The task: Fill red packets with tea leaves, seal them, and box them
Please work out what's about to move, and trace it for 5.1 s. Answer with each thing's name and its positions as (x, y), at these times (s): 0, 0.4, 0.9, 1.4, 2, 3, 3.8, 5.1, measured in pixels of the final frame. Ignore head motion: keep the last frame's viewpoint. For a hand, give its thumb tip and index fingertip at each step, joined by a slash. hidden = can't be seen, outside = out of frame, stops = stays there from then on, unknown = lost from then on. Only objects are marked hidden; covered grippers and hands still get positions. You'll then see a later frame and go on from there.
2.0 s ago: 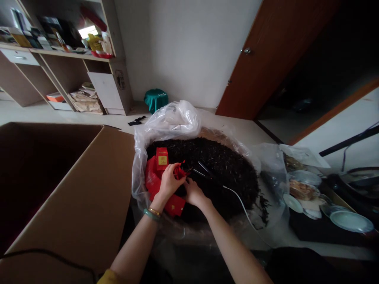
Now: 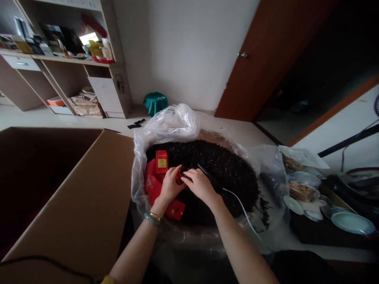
red tea packet with gold label: (179, 177) (180, 179) (187, 182) (191, 185) (185, 182) stops
left hand: (183, 181)/(183, 165) (183, 180)/(182, 163) (182, 182)/(187, 168) (191, 188)/(189, 187) (191, 187)/(189, 180) (191, 188)/(187, 184) (193, 187)/(189, 179) (188, 177)/(183, 179)
right hand: (183, 178)/(181, 176) (196, 170)/(193, 161) (189, 178)/(188, 179) (196, 187)/(192, 182) (192, 180)/(193, 185) (191, 182)/(188, 178) (189, 172)/(187, 164) (191, 179)/(189, 180)

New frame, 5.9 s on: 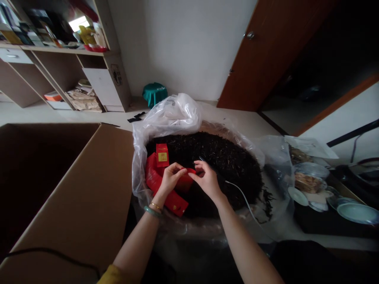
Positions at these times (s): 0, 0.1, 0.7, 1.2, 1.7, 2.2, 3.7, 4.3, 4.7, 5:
black corded heat sealer: (209, 167) (209, 167) (209, 167) (209, 167) (209, 167) (209, 167) (191, 172) stops
left hand: (188, 169)/(183, 171) (187, 169)/(182, 172) (187, 168)/(184, 170) (191, 172)/(190, 172) (192, 175)/(190, 175) (195, 182)/(190, 180) stops
right hand: (190, 173)/(192, 166) (189, 172)/(191, 166) (188, 173)/(189, 173) (192, 170)/(194, 167) (189, 171)/(190, 172) (186, 173)/(187, 174) (195, 176)/(191, 169) stops

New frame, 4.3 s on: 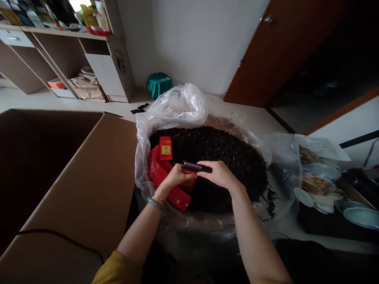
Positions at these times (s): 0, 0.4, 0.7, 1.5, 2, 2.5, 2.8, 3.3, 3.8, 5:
red tea packet with gold label: (189, 180) (189, 180) (190, 180) (188, 174) (189, 175) (187, 159) (192, 155) (181, 142) (186, 157) (167, 121)
red tea packet with gold label: (166, 148) (166, 148) (166, 148) (166, 148) (166, 148) (167, 146) (168, 145) (175, 146) (174, 156) (151, 112)
black corded heat sealer: (198, 167) (197, 166) (197, 166) (208, 164) (212, 174) stops
left hand: (199, 177)/(197, 173) (199, 176)/(196, 173) (199, 175)/(196, 173) (189, 160)/(188, 164) (187, 160)/(190, 161) unknown
right hand: (199, 173)/(195, 163) (198, 171)/(194, 163) (198, 171)/(194, 163) (205, 165)/(206, 159) (194, 160)/(194, 163) (192, 169)/(191, 168) (195, 166)/(194, 165) (185, 151)/(183, 152) (192, 164)/(191, 166) (178, 143)/(178, 137)

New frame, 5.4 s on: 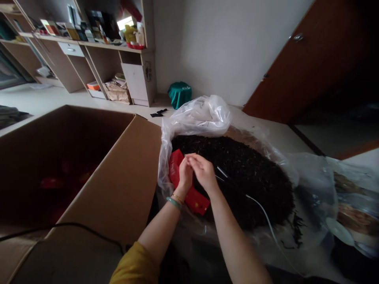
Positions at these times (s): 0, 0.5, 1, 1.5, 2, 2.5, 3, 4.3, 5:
red foil tea packet: hidden (197, 203) (214, 177) (213, 186) (211, 185) (214, 186) (213, 187) (219, 181) (217, 181)
right hand: (189, 161)/(183, 158) (199, 197)/(200, 197) (219, 183)/(217, 184) (220, 176)/(218, 163) (220, 176)/(219, 164) (222, 177)/(221, 166) (219, 175)/(219, 170) (218, 179)/(214, 175) (220, 176)/(212, 177)

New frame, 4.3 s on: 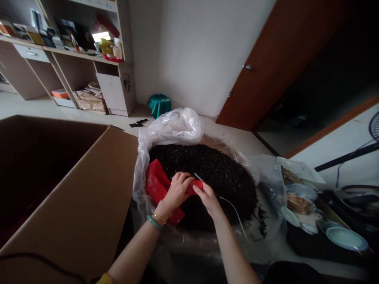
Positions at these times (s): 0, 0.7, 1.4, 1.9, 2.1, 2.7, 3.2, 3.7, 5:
red foil tea packet: (194, 187) (192, 187) (192, 186) (191, 185) (190, 185) (189, 182) (189, 179) stops
left hand: (192, 190)/(195, 178) (193, 195)/(195, 179) (194, 195)/(194, 178) (193, 192)/(194, 179) (193, 193)/(194, 179) (191, 186)/(192, 177) (189, 183)/(189, 174) (189, 184)/(188, 173) (189, 183)/(187, 171)
right hand: (192, 184)/(190, 182) (194, 181)/(188, 183) (196, 180)/(186, 184) (196, 181)/(187, 186) (196, 181)/(185, 186) (191, 195)/(189, 191) (185, 205)/(182, 183) (196, 190)/(192, 183) (186, 199)/(184, 182)

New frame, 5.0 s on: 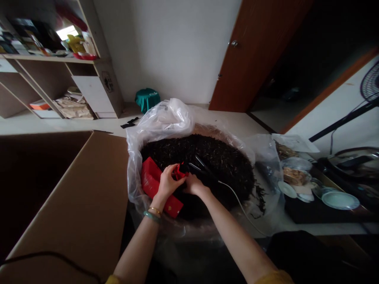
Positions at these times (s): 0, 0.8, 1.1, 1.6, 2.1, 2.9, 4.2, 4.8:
left hand: (184, 176)/(180, 165) (183, 176)/(179, 165) (182, 175)/(178, 165) (183, 175)/(177, 162) (179, 178)/(181, 165) (190, 183)/(185, 168) (188, 177)/(185, 172) (179, 169)/(178, 169)
right hand: (185, 192)/(180, 176) (188, 166)/(184, 159) (189, 172)/(188, 165) (193, 169)/(189, 165) (178, 175)/(178, 176) (185, 177)/(184, 179) (184, 174)/(184, 175) (185, 169)/(184, 170)

